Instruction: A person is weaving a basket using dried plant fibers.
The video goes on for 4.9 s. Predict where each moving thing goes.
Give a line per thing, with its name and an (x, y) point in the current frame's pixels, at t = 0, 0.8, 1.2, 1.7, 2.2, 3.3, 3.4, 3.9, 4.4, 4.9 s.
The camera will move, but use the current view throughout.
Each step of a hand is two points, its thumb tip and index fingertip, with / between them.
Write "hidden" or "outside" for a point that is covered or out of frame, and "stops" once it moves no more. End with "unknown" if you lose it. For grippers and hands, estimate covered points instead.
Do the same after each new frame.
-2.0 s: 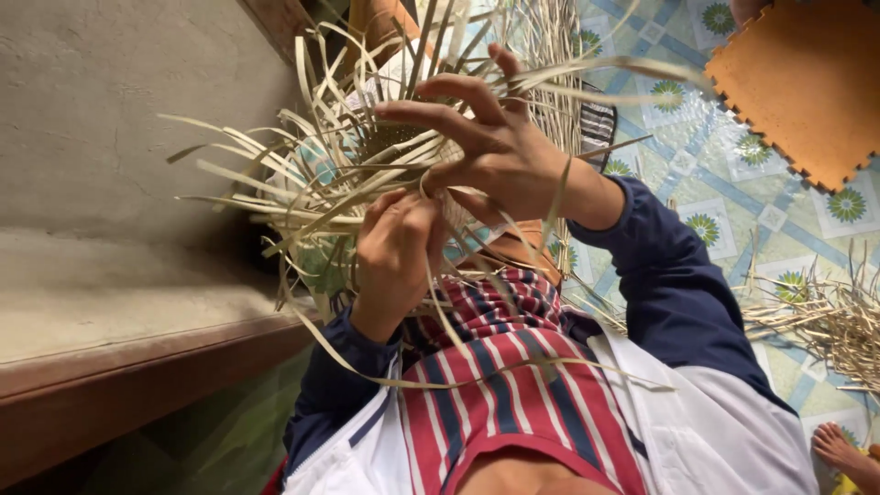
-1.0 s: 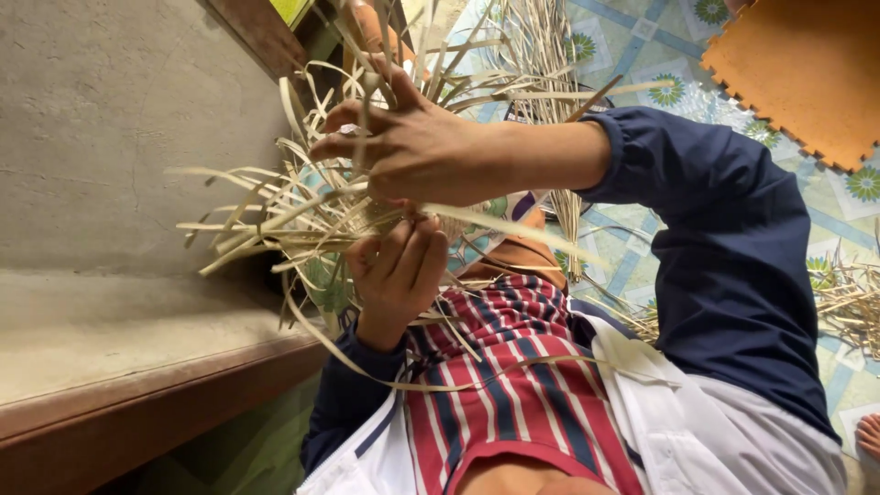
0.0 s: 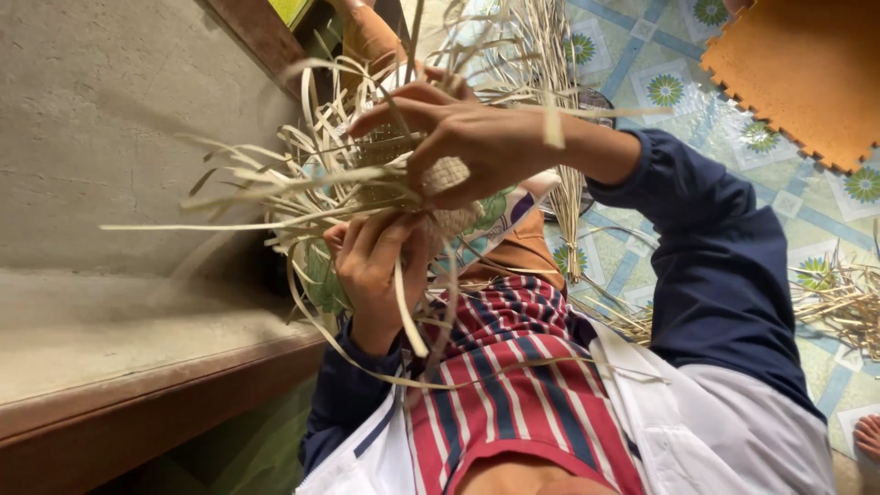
partly woven straw basket: (413, 172) (414, 174) (408, 171) (400, 177) (410, 189) (412, 188) (411, 188) (403, 193) (402, 191) (401, 184)
left hand: (429, 225)/(425, 209) (421, 218)/(413, 221) (412, 226)/(406, 223) (400, 207)/(387, 216) (395, 209)/(375, 220) (406, 227)/(382, 209) (395, 226)/(380, 214) (389, 228)/(395, 213) (393, 222)/(385, 203) (393, 215)/(382, 199)
right hand: (433, 211)/(426, 201) (423, 207)/(419, 200) (408, 191)/(413, 183) (410, 222)/(415, 225) (448, 188)/(434, 189) (422, 200)/(423, 200) (416, 198)/(416, 200) (407, 204)/(410, 195) (414, 194)/(400, 189) (397, 177)/(409, 182)

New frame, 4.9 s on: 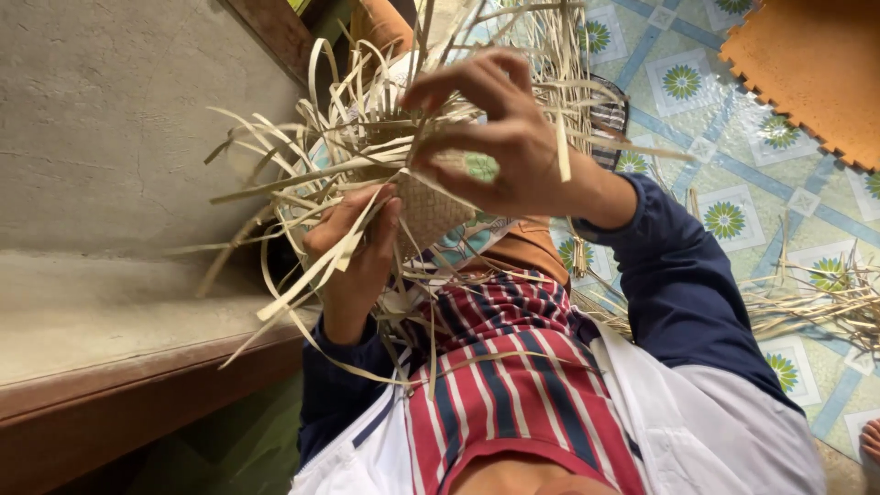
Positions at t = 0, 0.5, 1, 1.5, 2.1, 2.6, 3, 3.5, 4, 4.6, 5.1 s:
partly woven straw basket: (410, 172) (406, 171) (402, 168) (403, 166) (399, 145) (399, 139) (379, 142) (379, 135) (353, 117) (374, 120) (416, 150)
left hand: (400, 203)/(389, 187) (401, 203)/(394, 191) (398, 202)/(392, 187) (388, 207)/(382, 193) (389, 190)/(377, 167) (377, 189)/(378, 172) (336, 186)/(327, 167) (338, 176)/(336, 163) (177, 215)/(188, 190) (346, 184)/(341, 154) (296, 251)/(257, 228)
right hand: (406, 164)/(418, 169) (416, 196)/(406, 182) (420, 202)/(405, 192) (437, 175)/(429, 171) (403, 246)/(414, 244) (413, 218)/(417, 213) (437, 215)/(454, 216) (443, 230)/(456, 236) (452, 223)/(462, 227) (397, 194)/(398, 82) (422, 232)/(446, 179)

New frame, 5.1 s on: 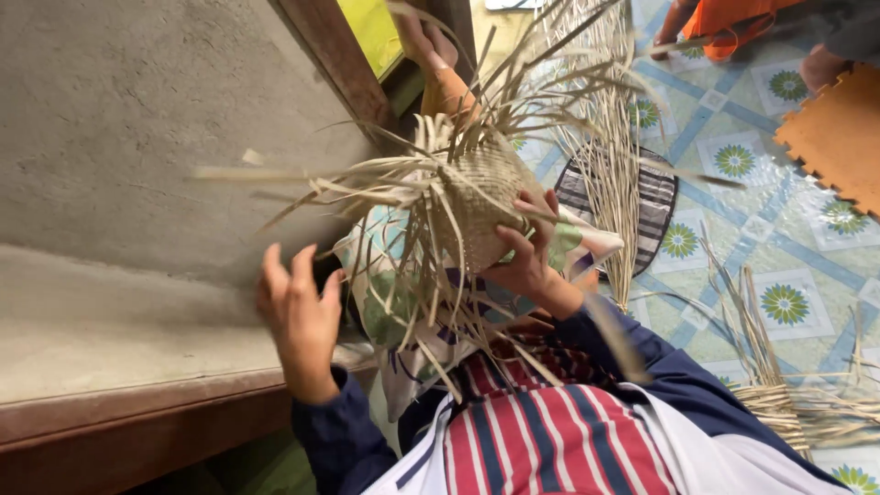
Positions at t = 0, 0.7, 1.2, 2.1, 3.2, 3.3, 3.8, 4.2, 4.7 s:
partly woven straw basket: (470, 199) (444, 179) (450, 204) (447, 223) (471, 220) (483, 213) (486, 217) (473, 209) (469, 212)
left hand: (345, 277)/(315, 251) (459, 224)/(447, 219) (428, 241)/(433, 239) (448, 257)/(443, 258) outside outside outside (631, 482)/(676, 471) (505, 310)/(500, 285)
right hand: (465, 273)/(495, 227) (460, 281)/(464, 257) (581, 385)/(606, 400) (464, 254)/(452, 252) (480, 261)/(476, 249) (489, 254)/(488, 246) (499, 271)/(496, 257) (486, 276)/(489, 253) (488, 275)/(492, 253)

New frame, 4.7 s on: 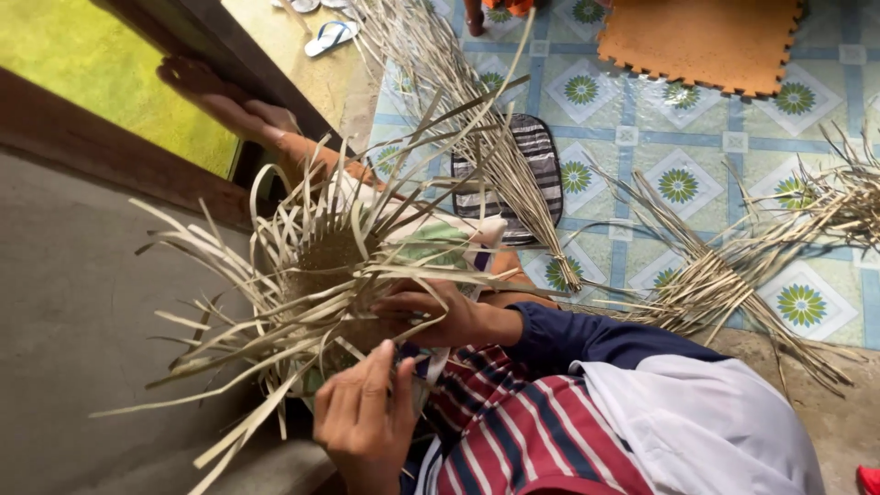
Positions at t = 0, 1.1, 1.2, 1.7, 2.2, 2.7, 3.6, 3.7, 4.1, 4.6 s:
partly woven straw basket: (337, 282) (321, 299) (319, 294) (313, 287) (318, 283) (323, 276) (331, 279) (328, 282) (320, 295) (325, 282)
left hand: (407, 360)/(385, 344) (345, 346)/(280, 334) (333, 348)/(274, 336) (302, 336)/(300, 329) (302, 318)/(300, 320) (309, 306)/(309, 312) (313, 321)/(319, 318) (319, 326)/(319, 308) (334, 341)/(328, 318) (340, 314)/(328, 315)
right hand: (391, 326)/(378, 307) (368, 338)/(353, 326) (367, 334)/(350, 323) (363, 328)/(345, 318) (357, 322)/(336, 318) (344, 316)/(323, 318) (421, 371)/(429, 361) (462, 392)/(480, 380) (337, 331)/(320, 302) (357, 374)/(351, 358)

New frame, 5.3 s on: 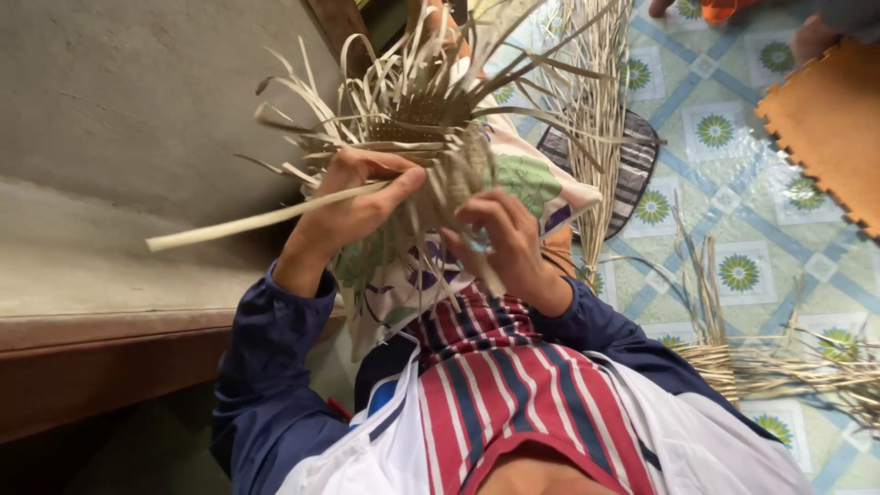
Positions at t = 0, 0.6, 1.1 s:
left hand: (426, 168)/(424, 193) (408, 179)/(414, 168) (420, 177)/(402, 164)
right hand: (441, 229)/(453, 211) (444, 206)/(438, 201) (442, 212)/(434, 204)

